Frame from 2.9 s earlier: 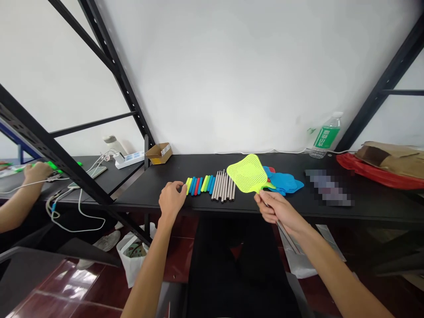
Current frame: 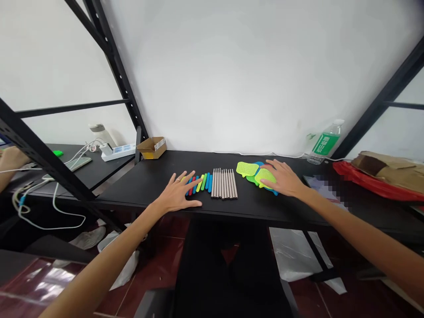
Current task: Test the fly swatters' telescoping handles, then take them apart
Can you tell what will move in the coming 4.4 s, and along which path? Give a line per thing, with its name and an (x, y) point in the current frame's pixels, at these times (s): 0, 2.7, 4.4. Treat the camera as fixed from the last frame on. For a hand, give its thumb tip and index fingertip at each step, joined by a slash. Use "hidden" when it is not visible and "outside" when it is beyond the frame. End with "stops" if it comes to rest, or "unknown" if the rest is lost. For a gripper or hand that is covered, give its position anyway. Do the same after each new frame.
left hand: (204, 203)/(205, 178) (236, 201)/(249, 222) (263, 222)/(263, 242)
right hand: (263, 180)/(262, 167) (240, 213)/(239, 248) (250, 211)/(240, 239)

